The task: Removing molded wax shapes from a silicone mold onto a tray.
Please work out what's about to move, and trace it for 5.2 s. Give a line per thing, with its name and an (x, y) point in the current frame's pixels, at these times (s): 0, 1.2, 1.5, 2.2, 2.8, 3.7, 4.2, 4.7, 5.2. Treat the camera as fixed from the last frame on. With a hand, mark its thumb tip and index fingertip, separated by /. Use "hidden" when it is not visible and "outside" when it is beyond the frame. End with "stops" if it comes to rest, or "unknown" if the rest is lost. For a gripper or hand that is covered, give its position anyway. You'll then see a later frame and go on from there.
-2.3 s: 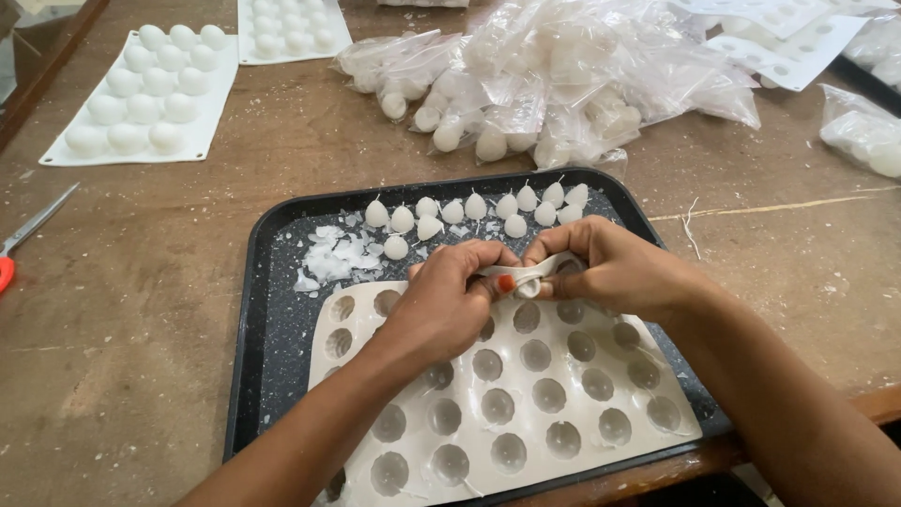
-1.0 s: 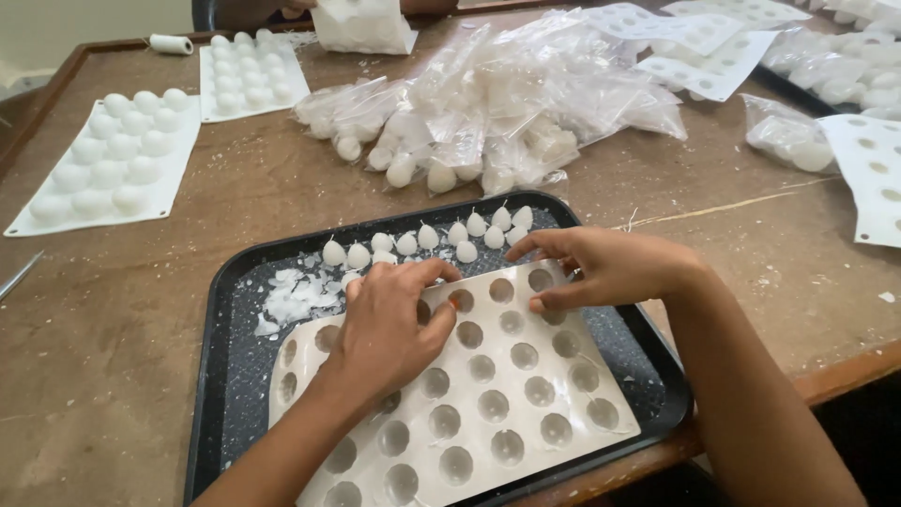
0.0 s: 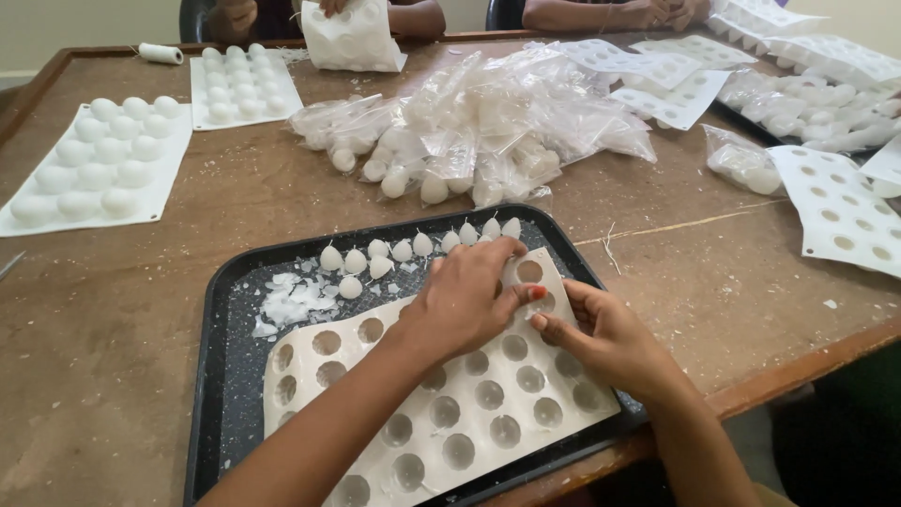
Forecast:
white teardrop wax candle: (542, 300) (527, 296) (527, 295) (460, 251) (418, 278) hidden hidden hidden hidden
left hand: (543, 293)/(519, 254) (526, 275)/(507, 259) (507, 271)/(541, 240) (462, 231)/(465, 242) (414, 250)/(390, 244) (506, 295)/(502, 276) (500, 303)/(504, 283) (519, 310)/(488, 258) (519, 305)/(492, 289)
right hand: (534, 328)/(528, 311) (535, 328)/(529, 315) (537, 324)/(530, 314) (536, 324)/(526, 313) (537, 323)/(526, 311) (541, 310)/(536, 297) (539, 306)/(536, 297) (519, 331)/(511, 314) (506, 350)/(508, 329)

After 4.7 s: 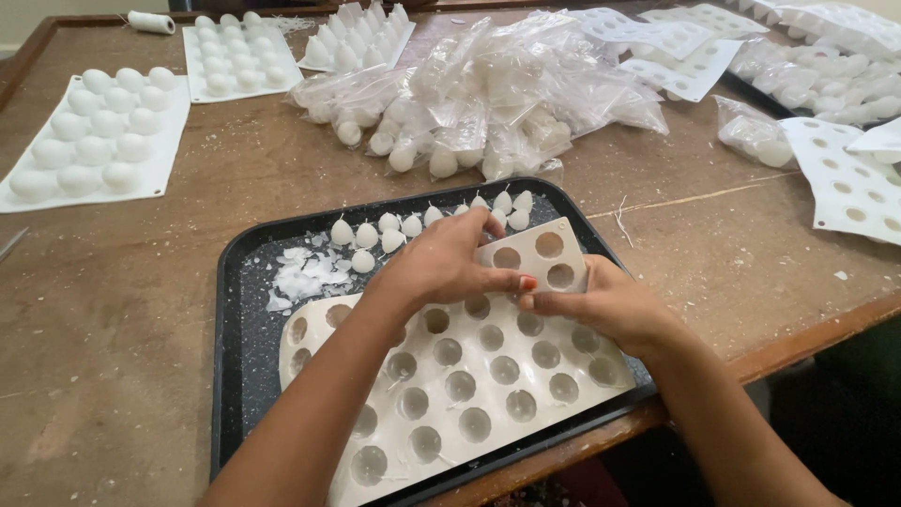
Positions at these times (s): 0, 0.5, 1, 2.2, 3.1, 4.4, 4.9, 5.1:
white teardrop wax candle: (516, 295) (520, 297) (526, 295) (544, 345) (402, 260) (429, 258) stops
left hand: (530, 284)/(498, 233) (529, 280)/(501, 265) (533, 272)/(512, 282) (550, 379)/(557, 342) (401, 229)/(414, 215) (523, 295)/(504, 235) (565, 313)/(596, 247) (577, 309)/(603, 275)
right hand: (530, 306)/(520, 290) (517, 325)/(517, 304) (526, 323)/(519, 300) (549, 327)/(533, 299) (534, 301)/(533, 280) (549, 324)/(544, 276) (582, 328)/(579, 288) (587, 332)/(582, 289)

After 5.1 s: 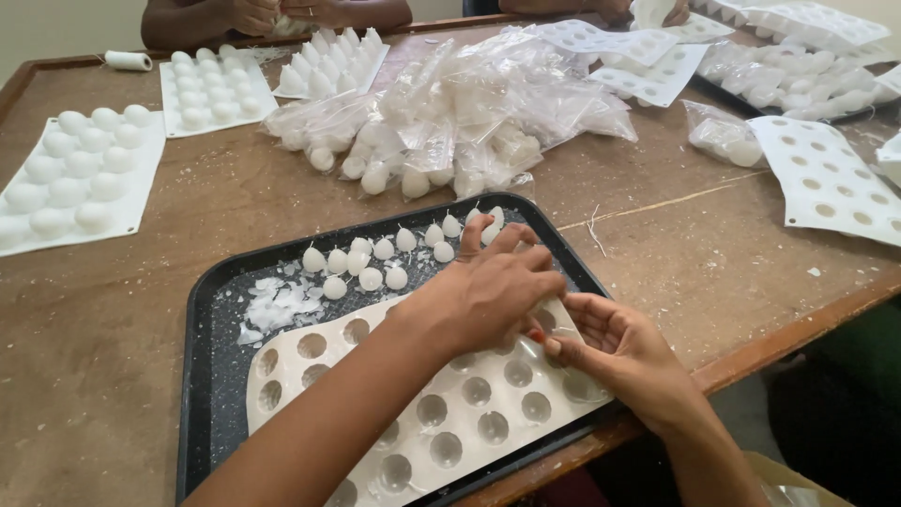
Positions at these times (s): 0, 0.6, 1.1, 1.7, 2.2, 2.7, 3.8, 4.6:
white teardrop wax candle: (543, 323) (544, 322) (546, 323) (551, 328) (549, 326) (420, 247) (408, 257) (408, 257)
left hand: (542, 325)/(568, 290) (538, 305)/(551, 295) (551, 301)/(550, 298) (553, 310)/(585, 301) (535, 346)/(567, 325) (432, 255)/(439, 233) (528, 314)/(515, 245) (512, 283)/(507, 221)
right hand: (554, 348)/(551, 303) (537, 350)/(524, 326) (537, 351)/(532, 333) (539, 350)/(537, 342) (536, 344)/(532, 334) (537, 343)/(528, 330) (543, 335)/(532, 312) (557, 360)/(551, 328)

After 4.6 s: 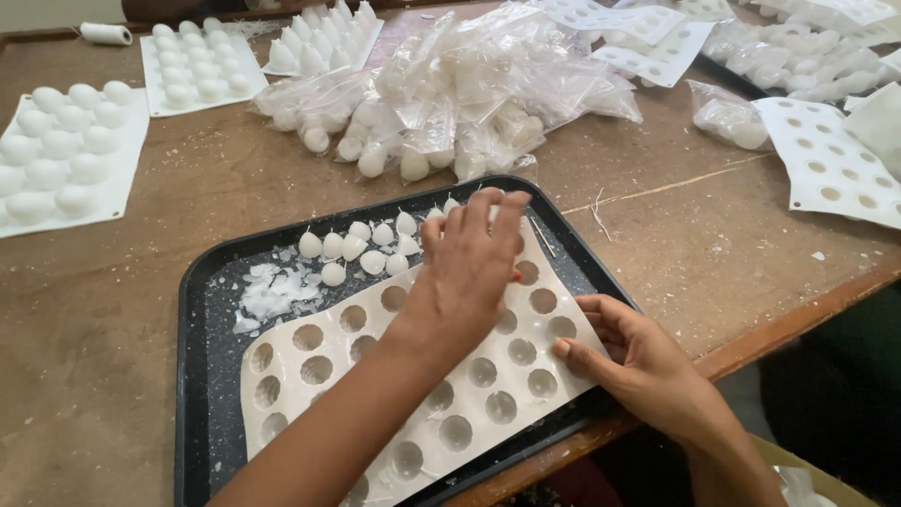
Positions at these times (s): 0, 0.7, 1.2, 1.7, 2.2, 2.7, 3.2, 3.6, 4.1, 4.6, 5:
left hand: (517, 271)/(512, 207) (560, 327)/(562, 301) (561, 317)/(563, 299) (556, 307)/(562, 298) (560, 304)/(562, 296) (564, 297)/(558, 287) (564, 301)/(560, 283) (565, 299)/(560, 284) (561, 303)/(561, 293) (569, 308)/(578, 275) (556, 342)/(574, 313)
right hand: (563, 348)/(555, 316) (552, 349)/(551, 336) (550, 365)/(552, 350) (553, 365)/(561, 351) (557, 356)/(562, 338) (556, 360)/(558, 353) (563, 358)/(559, 354) (563, 355)/(557, 353) (565, 352)/(559, 357) (567, 351)/(561, 360) (565, 348)/(565, 366)

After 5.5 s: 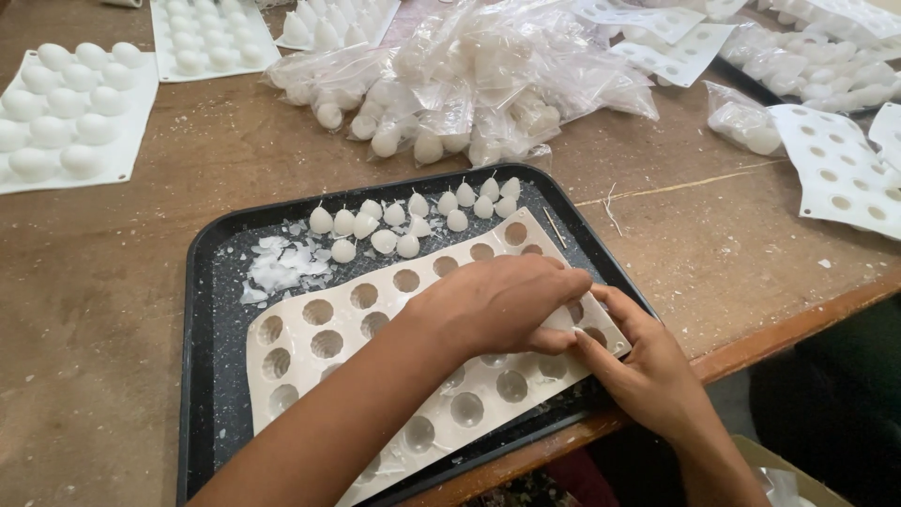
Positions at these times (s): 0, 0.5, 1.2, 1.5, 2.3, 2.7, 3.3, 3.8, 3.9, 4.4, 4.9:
white teardrop wax candle: (559, 318) (562, 311) (558, 317) (555, 314) (565, 316) (569, 316) (571, 319) (572, 321) (573, 320) (576, 325) (579, 325)
left hand: (567, 344)/(564, 298) (577, 328)/(554, 306) (572, 333)/(545, 315) (563, 332)/(558, 306) (575, 334)/(566, 307) (582, 332)/(572, 307) (586, 331)/(567, 302) (588, 337)/(573, 307) (588, 337)/(574, 308) (590, 341)/(572, 307) (595, 342)/(586, 298)
right hand: (575, 335)/(569, 295) (569, 337)/(560, 307) (573, 350)/(574, 287) (604, 348)/(585, 313) (608, 315)/(594, 305) (606, 316)/(583, 297) (614, 299)/(588, 297) (603, 312)/(586, 297) (605, 312)/(588, 295) (608, 310)/(592, 292) (613, 308)/(593, 293)

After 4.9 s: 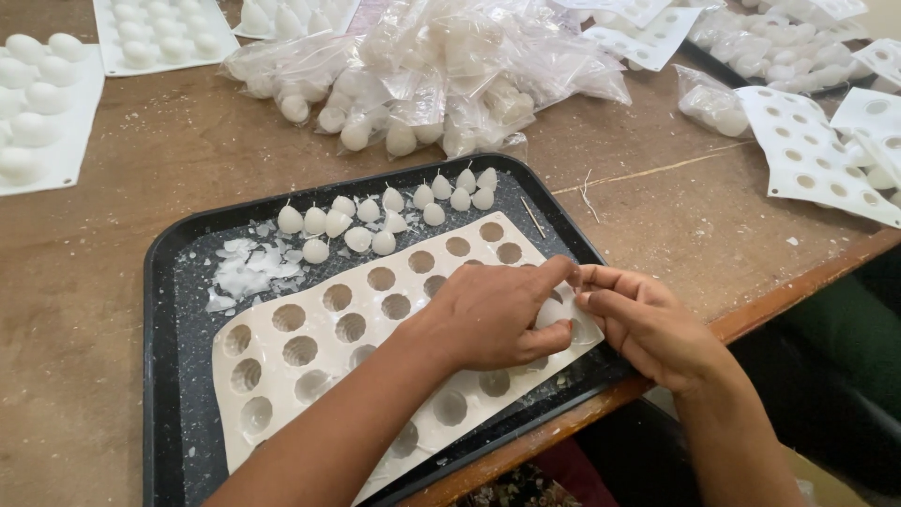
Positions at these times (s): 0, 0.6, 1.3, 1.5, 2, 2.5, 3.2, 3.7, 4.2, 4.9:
white teardrop wax candle: (553, 313) (556, 316) (554, 315) (553, 315) (562, 299) (592, 308) (597, 306) (599, 299) (599, 298) (605, 296)
left hand: (569, 329)/(560, 285) (568, 334)/(546, 298) (557, 343)/(567, 300) (562, 334)/(549, 301) (561, 306)/(550, 278) (571, 383)/(558, 290) (559, 341)/(586, 284) (576, 297)/(571, 274) (581, 292)/(564, 281) (593, 342)/(601, 280)
right hand: (587, 293)/(566, 279) (567, 226)/(554, 218) (262, 215)/(251, 212) (333, 195)/(322, 185) (587, 323)/(566, 282) (581, 326)/(574, 287) (588, 350)/(577, 300) (569, 347)/(559, 313) (568, 353)/(559, 311) (572, 347)/(570, 315)

